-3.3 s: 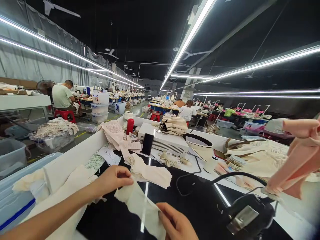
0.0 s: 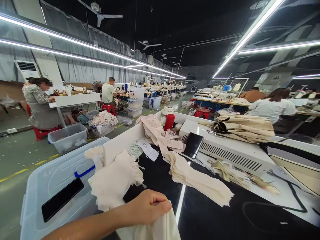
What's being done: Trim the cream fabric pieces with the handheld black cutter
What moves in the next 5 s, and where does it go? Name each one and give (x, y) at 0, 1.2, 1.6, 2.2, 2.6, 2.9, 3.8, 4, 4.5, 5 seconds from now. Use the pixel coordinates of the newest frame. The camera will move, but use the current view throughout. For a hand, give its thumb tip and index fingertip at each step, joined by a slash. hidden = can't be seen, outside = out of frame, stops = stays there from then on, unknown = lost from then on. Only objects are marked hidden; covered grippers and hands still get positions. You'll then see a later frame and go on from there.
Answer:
cream fabric piece: (158, 228) hidden outside outside outside outside outside outside outside outside

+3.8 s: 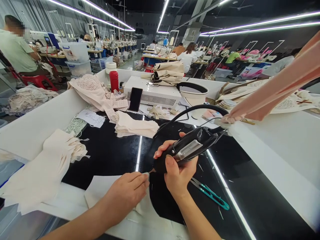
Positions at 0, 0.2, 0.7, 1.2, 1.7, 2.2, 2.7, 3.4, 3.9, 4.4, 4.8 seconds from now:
cream fabric piece: (130, 199) (130, 198) (129, 199) (128, 199) (127, 199) (127, 199) (126, 199) (122, 184) (115, 180) (118, 183) (118, 179)
black handheld cutter: (186, 149) (186, 149) (191, 148) (185, 150) (181, 148) (178, 150) (178, 149) (195, 167) (205, 186) (205, 183) (203, 182)
left hand: (145, 187)/(149, 182) (145, 187)/(148, 182) (143, 186)/(148, 183) (142, 186)/(148, 181) (141, 186)/(148, 181) (142, 186)/(148, 180) (142, 186)/(147, 181) (123, 174)/(129, 167) (139, 204)/(142, 197) (147, 227)/(149, 225) (139, 206)/(142, 198)
right hand: (164, 152)/(179, 138) (164, 151)/(178, 137) (168, 150)/(184, 134) (164, 150)/(177, 138) (162, 149)/(175, 139) (159, 151)/(172, 138) (159, 151)/(172, 138) (171, 169)/(182, 147) (177, 191)/(184, 162) (179, 188)/(186, 160) (175, 186)/(184, 161)

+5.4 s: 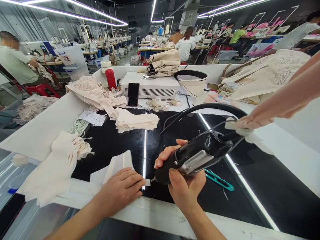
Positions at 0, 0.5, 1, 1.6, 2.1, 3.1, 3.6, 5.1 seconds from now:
cream fabric piece: (118, 167) (115, 167) (115, 165) (115, 165) (114, 164) (110, 164) stops
black handheld cutter: (193, 158) (189, 156) (196, 160) (191, 163) (191, 163) (169, 148) (180, 152) (180, 158)
left hand: (144, 190)/(146, 181) (144, 190)/(146, 181) (143, 189)/(145, 180) (138, 180)/(143, 177) (135, 174)/(139, 174) (136, 175)/(139, 175) (135, 174)/(139, 175) (134, 174)/(138, 173)
right hand: (169, 165)/(178, 144) (166, 162)/(175, 142) (169, 165)/(178, 144) (166, 169)/(176, 147) (165, 169)/(174, 148) (149, 152)/(160, 138) (157, 155)/(167, 141) (159, 162)/(169, 145)

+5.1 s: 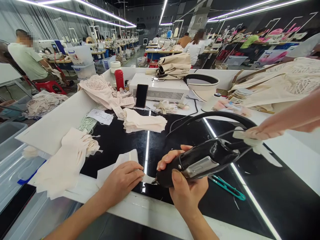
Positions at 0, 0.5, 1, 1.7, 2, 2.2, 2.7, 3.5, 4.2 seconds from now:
cream fabric piece: (122, 163) (137, 167) (131, 176) (127, 179) (127, 181) (127, 180) (128, 181) stops
black handheld cutter: (196, 163) (196, 141) (183, 137) (163, 135) (162, 136) (170, 135) (171, 137) (173, 140) (167, 141)
left hand: (141, 175)/(144, 175) (133, 178)/(139, 175) (139, 171)/(151, 156) (135, 172)/(143, 159) (136, 171)/(145, 159) (136, 173)/(142, 162) (136, 174)/(143, 162) (136, 175)/(143, 163) (137, 175)/(148, 156)
right hand: (172, 165)/(183, 148) (174, 142)/(183, 139) (163, 142)/(170, 139) (147, 141)/(155, 135) (146, 142)/(155, 136) (151, 140)/(158, 134) (151, 142)/(158, 137) (152, 146)/(159, 140) (147, 147)/(155, 141)

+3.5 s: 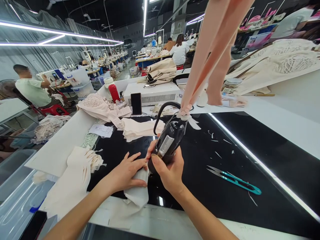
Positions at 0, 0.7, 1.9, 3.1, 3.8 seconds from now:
cream fabric piece: (137, 195) (137, 195) (136, 195) (136, 194) (140, 178)
black handheld cutter: (168, 143) (162, 145) (167, 144) (167, 147) (185, 145)
left hand: (144, 186)/(148, 172) (145, 186)/(152, 163) (144, 187)/(148, 177) (142, 184)/(145, 174) (129, 181)/(144, 183)
right hand: (149, 153)/(155, 145) (145, 154)/(151, 147) (148, 154)/(154, 147) (148, 159)/(155, 149) (161, 155)/(168, 141)

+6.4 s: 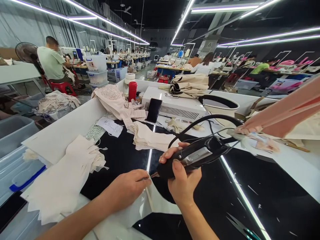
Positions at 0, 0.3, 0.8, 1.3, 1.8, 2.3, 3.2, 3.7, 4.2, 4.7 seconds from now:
cream fabric piece: (142, 203) (142, 202) (141, 203) (141, 203) (143, 200) (141, 201) (144, 201) (138, 191) (136, 189) (136, 188)
black handheld cutter: (193, 157) (190, 156) (197, 163) (206, 166) (203, 169) (198, 169) (232, 190) (243, 202) (222, 189) (212, 183)
left hand: (143, 183)/(151, 184) (143, 183)/(151, 183) (142, 183)/(152, 184) (145, 184)/(151, 183) (147, 194)/(151, 194) (142, 192)/(152, 194) (147, 196)/(154, 198) (154, 205)/(160, 206) stops
right hand: (172, 156)/(179, 146) (170, 155)/(178, 148) (174, 161)/(182, 152) (181, 164)/(188, 154) (178, 166)/(186, 156) (173, 166)/(182, 160) (199, 187)/(205, 171) (208, 199)/(213, 182) (186, 185)/(198, 175) (180, 180)/(190, 173)

